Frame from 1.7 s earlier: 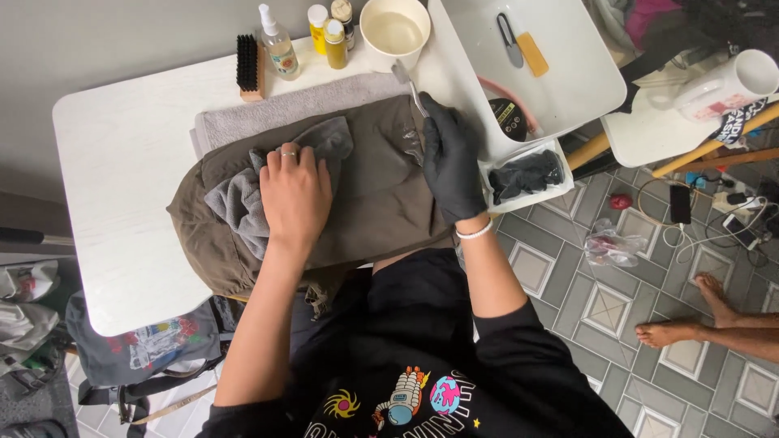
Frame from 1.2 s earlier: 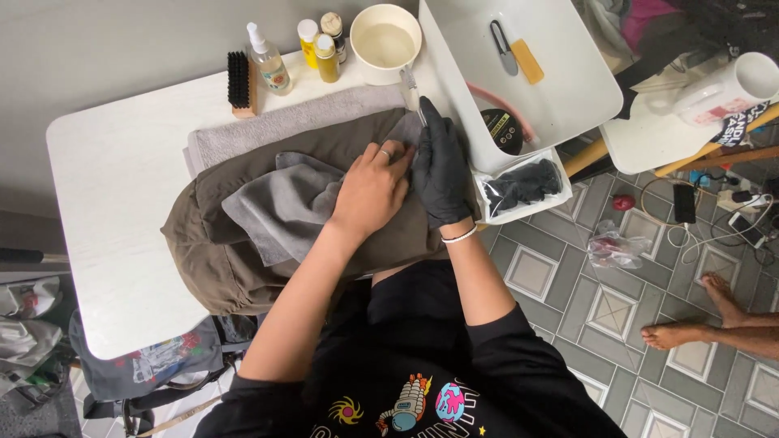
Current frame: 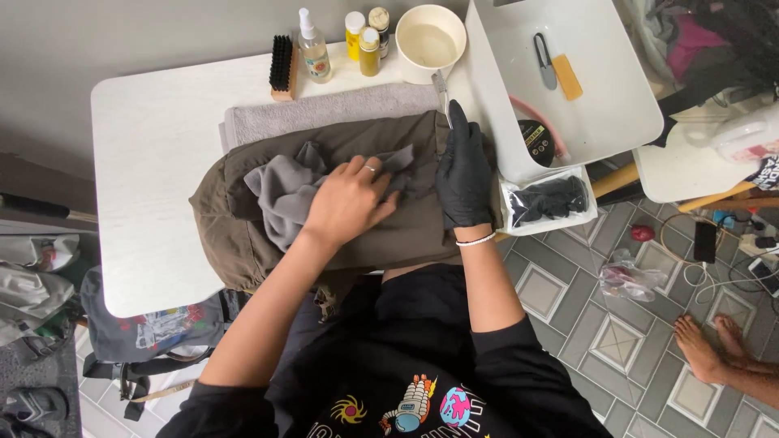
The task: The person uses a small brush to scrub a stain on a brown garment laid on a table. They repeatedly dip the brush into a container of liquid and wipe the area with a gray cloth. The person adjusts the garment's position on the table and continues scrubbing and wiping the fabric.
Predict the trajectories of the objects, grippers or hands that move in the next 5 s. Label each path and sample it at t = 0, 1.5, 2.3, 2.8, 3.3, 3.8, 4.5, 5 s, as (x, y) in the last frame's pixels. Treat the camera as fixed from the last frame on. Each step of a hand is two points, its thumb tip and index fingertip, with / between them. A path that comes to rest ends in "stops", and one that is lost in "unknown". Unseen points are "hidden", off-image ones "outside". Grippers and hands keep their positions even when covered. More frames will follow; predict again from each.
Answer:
brown garment: (344, 202) (344, 207) (332, 204) (330, 206) (330, 207) (331, 204) (325, 209) (331, 219)
dark gray wiping cloth: (298, 191) (125, 218) stops
small toothbrush: (446, 102) (428, 163) (425, 89) (427, 94) (424, 96) (434, 109) (445, 112) (477, 133)
left hand: (394, 195)/(383, 178) (222, 163)/(222, 167) (202, 148)/(210, 162) (208, 149)/(205, 138) (273, 196)/(257, 161) (284, 293)/(228, 306) (199, 296)/(160, 279) (221, 192)/(208, 195)
right hand: (456, 137)/(455, 103) (444, 166)/(435, 156) (448, 106)/(444, 105) (438, 112)/(438, 89) (440, 109)/(437, 84) (449, 106)/(443, 89) (454, 128)/(455, 119) (476, 142)/(478, 123)

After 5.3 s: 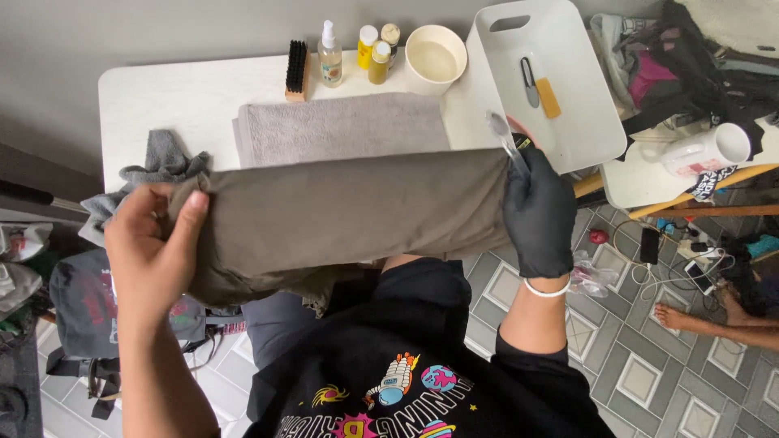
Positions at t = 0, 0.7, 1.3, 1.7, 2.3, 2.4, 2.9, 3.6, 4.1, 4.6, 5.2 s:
brown garment: (347, 219) (335, 190) (340, 184) stops
small toothbrush: (510, 145) (430, 104) (410, 129) (421, 121) (409, 129) (410, 130) (439, 83) (439, 60) (435, 68) (435, 82) (434, 82)
left hand: (198, 193)/(189, 194) (239, 142)/(222, 145) (323, 194)/(272, 142) (281, 176)/(248, 141) (303, 191)/(259, 151) (292, 185)/(256, 150) (288, 182)/(260, 154) (286, 182)/(259, 157) (287, 183)/(258, 158) (287, 183)/(257, 158) (267, 180)/(242, 161)
right hand: (519, 163)/(512, 162) (446, 119)/(453, 93) (421, 129)/(411, 113) (431, 133)/(426, 112) (418, 137)/(416, 116) (420, 137)/(414, 117) (434, 94)/(448, 77) (442, 67)/(449, 61) (437, 70)/(433, 65) (444, 78)/(439, 85) (444, 87)/(444, 96)

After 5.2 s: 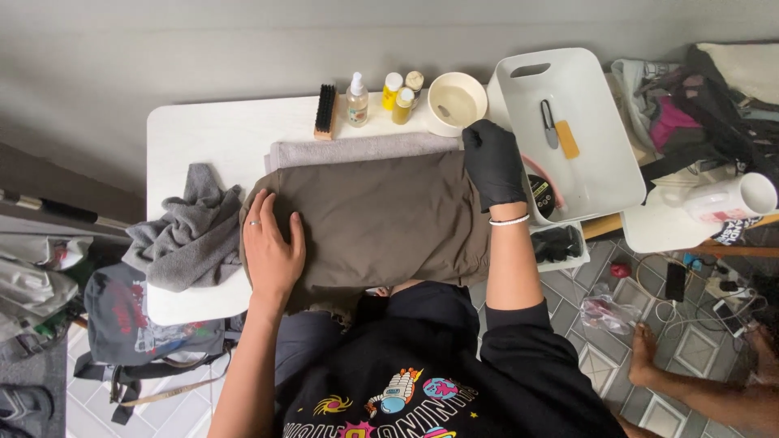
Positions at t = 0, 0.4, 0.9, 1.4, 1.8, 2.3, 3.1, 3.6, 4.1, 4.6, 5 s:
small toothbrush: (458, 123) (459, 113) (338, 174) (311, 180) (309, 182) (305, 187) (308, 195) (313, 189) (312, 187) (311, 198) (318, 189)
left hand: (294, 215)/(273, 196) (285, 214)/(269, 195) (266, 199)/(248, 184) (265, 181)/(268, 180) (264, 182)/(268, 182) stops
right hand: (467, 128)/(467, 136) (474, 127)/(466, 126) (356, 189)/(347, 176) (325, 189)/(315, 179) (323, 190)/(317, 185) (319, 191)/(312, 189) (325, 195)/(315, 191) (327, 191)/(315, 186) (324, 191)/(315, 186) (325, 200)/(315, 196) (330, 192)/(321, 187)

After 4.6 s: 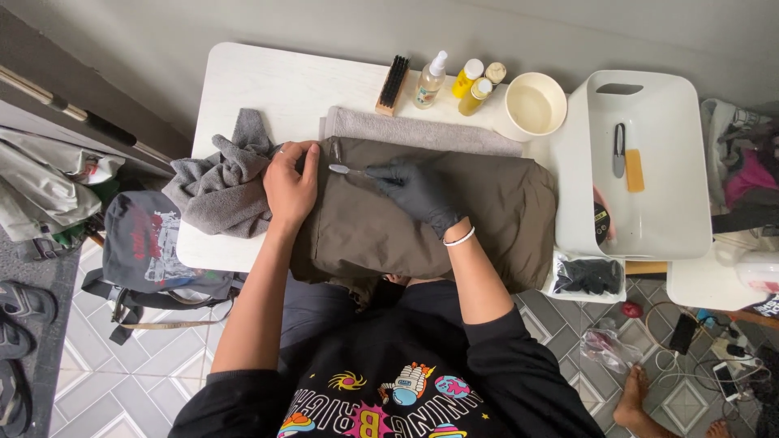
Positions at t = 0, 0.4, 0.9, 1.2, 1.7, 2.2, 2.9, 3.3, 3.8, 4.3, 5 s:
small toothbrush: (362, 173) (370, 165) (376, 162) (374, 169) (376, 165) (376, 174) (386, 166) (388, 165) (385, 171) (386, 175) (392, 163)
left hand: (312, 146)/(319, 149) (313, 148)/(320, 148) (312, 146)/(318, 148) (313, 146)/(316, 140) (361, 200)/(322, 161) (364, 202)/(319, 155) stops
right hand: (376, 179)/(366, 171) (382, 171)/(374, 164) (388, 166)/(379, 158) (387, 173)/(377, 162) (394, 171)/(383, 162) (388, 174)/(380, 165) (398, 168)/(392, 159) (403, 168)/(396, 159) (397, 176)/(391, 168) (398, 175)/(390, 168) (399, 167)/(393, 157)

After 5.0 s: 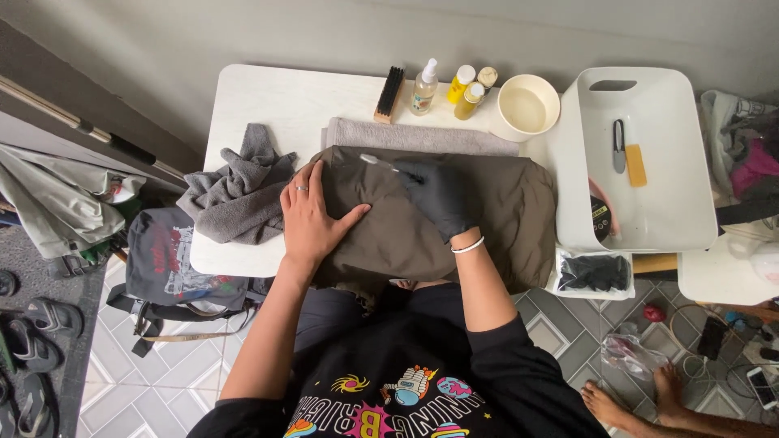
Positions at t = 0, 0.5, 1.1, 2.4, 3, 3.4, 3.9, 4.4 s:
small toothbrush: (391, 167) (381, 173) (387, 169) (377, 177) (365, 169) (367, 175) (393, 169) (388, 180)
left hand: (368, 208)/(320, 163) (369, 209)/(321, 164) (368, 210)/(321, 164) (365, 203)/(317, 162) (365, 205)/(315, 161) (369, 208)/(314, 159) (369, 208)/(313, 158) (362, 201)/(298, 159)
right hand: (398, 170)/(392, 161) (391, 173)/(386, 168) (396, 170)/(392, 163) (388, 179)/(380, 172) (371, 168)/(364, 159) (376, 175)/(369, 167) (406, 171)/(399, 162) (400, 180)/(394, 173)

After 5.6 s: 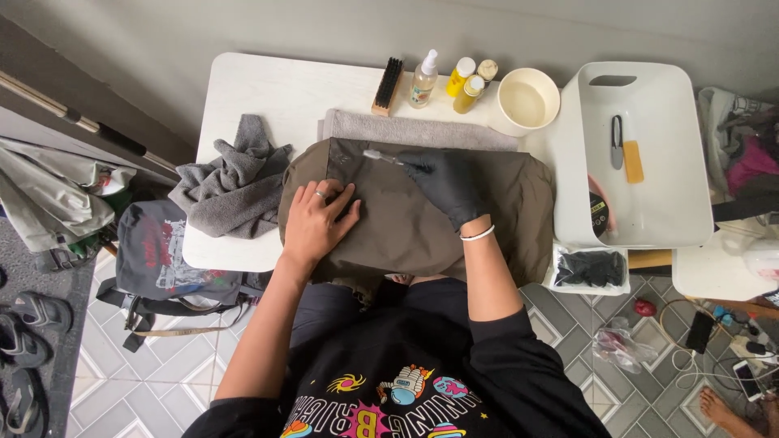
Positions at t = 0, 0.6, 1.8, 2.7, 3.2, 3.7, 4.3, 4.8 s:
small toothbrush: (394, 161) (400, 159) (392, 177) (361, 176) (360, 160) (392, 157) (396, 162) (394, 171)
left hand: (354, 201)/(352, 190) (358, 201)/(349, 187) (359, 200)/(345, 189) (355, 198)/(344, 194) (357, 201)/(343, 196) (359, 202)/(356, 198) (383, 218)/(386, 193) (385, 219)/(385, 189)
right hand: (403, 163)/(398, 155) (408, 161)/(404, 152) (399, 180)/(394, 170) (368, 180)/(362, 169) (363, 157)/(358, 151) (398, 158)/(396, 152) (404, 162)/(399, 155) (399, 172)/(394, 164)

